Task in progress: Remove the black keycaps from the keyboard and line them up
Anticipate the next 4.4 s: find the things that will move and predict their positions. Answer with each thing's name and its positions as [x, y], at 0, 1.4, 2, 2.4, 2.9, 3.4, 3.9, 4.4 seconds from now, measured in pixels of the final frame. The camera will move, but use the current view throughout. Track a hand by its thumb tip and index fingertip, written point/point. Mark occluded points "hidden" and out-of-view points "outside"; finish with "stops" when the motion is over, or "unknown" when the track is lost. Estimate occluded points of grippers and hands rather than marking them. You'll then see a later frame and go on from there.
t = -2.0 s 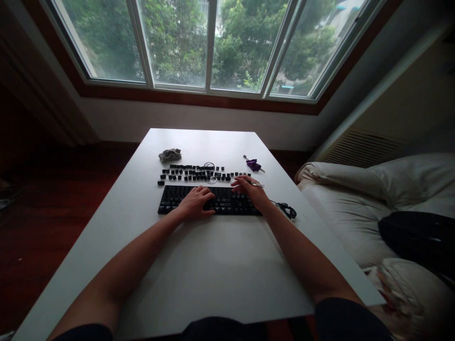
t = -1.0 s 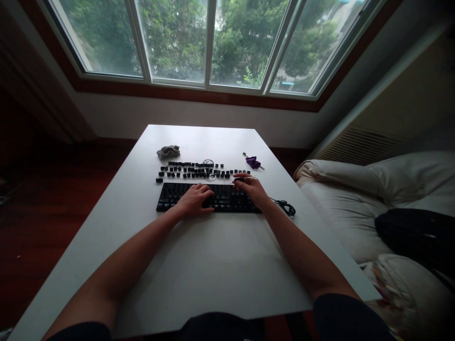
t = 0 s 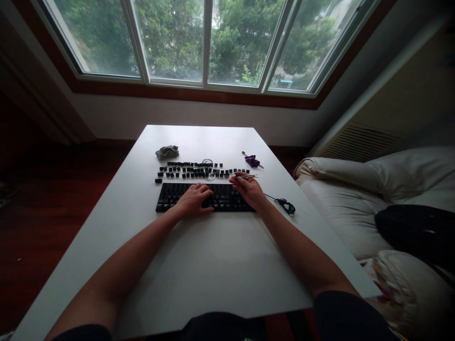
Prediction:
metal keycap puller tool: [244, 176] [241, 178] [237, 182] [235, 187] [238, 186] [246, 183] [238, 188] [229, 192]
right hand: [238, 178]/[237, 174] [236, 180]/[238, 180] [234, 185]/[235, 184] [234, 190]/[235, 190] [234, 186]/[238, 189] [240, 180]/[242, 184] [233, 184]/[232, 188] [222, 195]/[220, 194]

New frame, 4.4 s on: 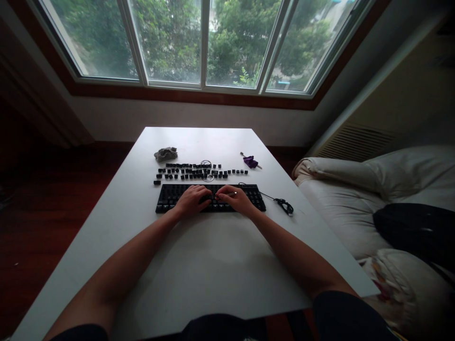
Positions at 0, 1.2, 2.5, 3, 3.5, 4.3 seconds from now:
right hand: [219, 196]/[218, 195] [217, 202]/[214, 201] [219, 199]/[220, 201] [214, 206]/[214, 200] stops

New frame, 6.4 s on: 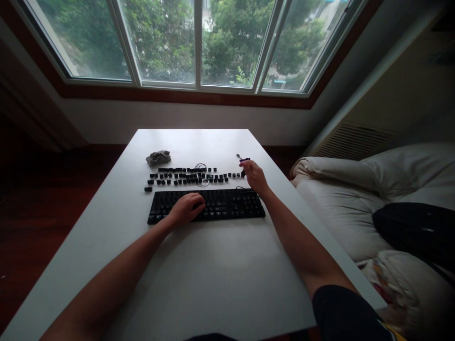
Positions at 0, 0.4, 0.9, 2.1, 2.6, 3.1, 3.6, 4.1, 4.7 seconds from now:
black keyboard: [207, 205] [207, 204] [198, 207] stops
metal keycap puller tool: [245, 161] [251, 172] [245, 177] [229, 192] [235, 188] [232, 193] [234, 189] [224, 198] hidden
left hand: [204, 205]/[204, 207] [207, 213]/[209, 204] [202, 208]/[197, 206] [210, 221]/[212, 205] [209, 221]/[212, 206] [209, 221]/[212, 205] [209, 221]/[211, 205] [206, 208]/[208, 200] [202, 205]/[204, 201]
right hand: [245, 163]/[241, 167] [247, 174]/[244, 174] [241, 183]/[239, 182] [225, 199]/[226, 199] [231, 192]/[230, 194] [233, 194]/[231, 194] [236, 189]/[233, 189] [222, 196]/[218, 195] [215, 204]/[210, 201]

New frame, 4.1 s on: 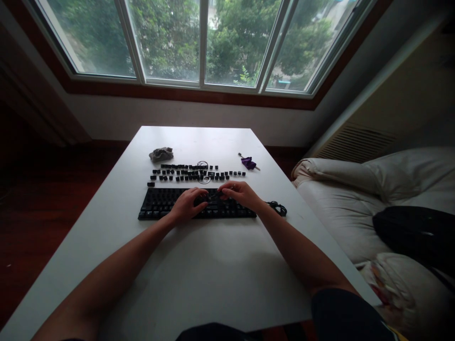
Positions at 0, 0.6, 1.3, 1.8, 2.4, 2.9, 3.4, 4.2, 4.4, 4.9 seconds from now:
metal keycap puller tool: [225, 193] hidden hidden hidden hidden [216, 203] [216, 203] [214, 200] [212, 195] [226, 191]
black keycap: hidden hidden hidden hidden [207, 197] [233, 176] [230, 177] hidden hidden hidden
left hand: [207, 203]/[209, 195] [203, 200]/[205, 196] [202, 200]/[205, 194] [200, 197]/[202, 190] [205, 201]/[207, 195] [205, 202]/[206, 198] [205, 206]/[205, 205] [205, 202]/[204, 204] [203, 198]/[203, 201] [207, 204]/[206, 206]
right hand: [223, 191]/[219, 190] [216, 199]/[211, 195] [215, 197]/[212, 196] [218, 192]/[218, 193] [207, 199]/[209, 200] [232, 177]/[234, 179] [231, 177]/[233, 178] [221, 193]/[220, 195] stops

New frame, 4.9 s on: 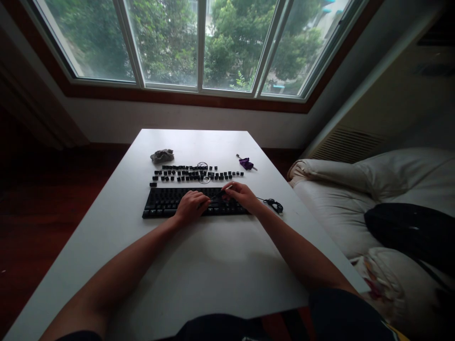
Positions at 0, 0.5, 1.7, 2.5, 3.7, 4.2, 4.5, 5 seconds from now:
metal keycap puller tool: [227, 189] [241, 176] [230, 182] [239, 189] [221, 199] [221, 206] [224, 218] [224, 218]
left hand: [210, 202]/[209, 203] [209, 204]/[210, 205] [209, 204]/[210, 205] [210, 204]/[210, 205] [210, 205]/[212, 199] [207, 201]/[210, 194] [207, 200]/[210, 192] [211, 204]/[211, 202]
right hand: [225, 191]/[223, 190] [245, 173]/[243, 175] [229, 184]/[228, 185] [236, 189]/[236, 190] [221, 200]/[216, 200] [219, 209]/[212, 202] [222, 199]/[217, 197] [216, 201]/[215, 199]

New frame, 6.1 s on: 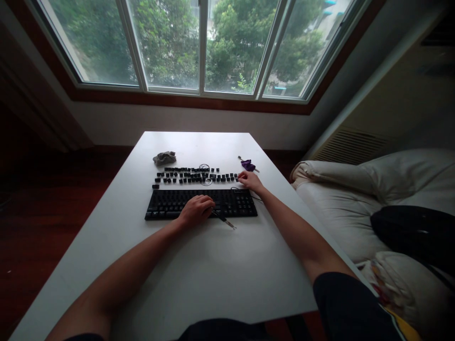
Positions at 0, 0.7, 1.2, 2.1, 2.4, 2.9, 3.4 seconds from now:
metal keycap puller tool: [227, 222] [227, 222] [227, 222] [224, 197] [239, 182] [246, 182] [245, 183]
left hand: [213, 207]/[215, 209] [214, 209]/[216, 210] [208, 197]/[211, 196] [206, 196]/[210, 190] [210, 203]/[216, 198] [213, 207]/[216, 206] [213, 207]/[217, 207]
right hand: [239, 180]/[239, 178] [240, 178]/[239, 176] [227, 200]/[222, 197] [220, 198]/[215, 194] [236, 182]/[233, 183] [242, 184]/[242, 186] [241, 186]/[241, 189]

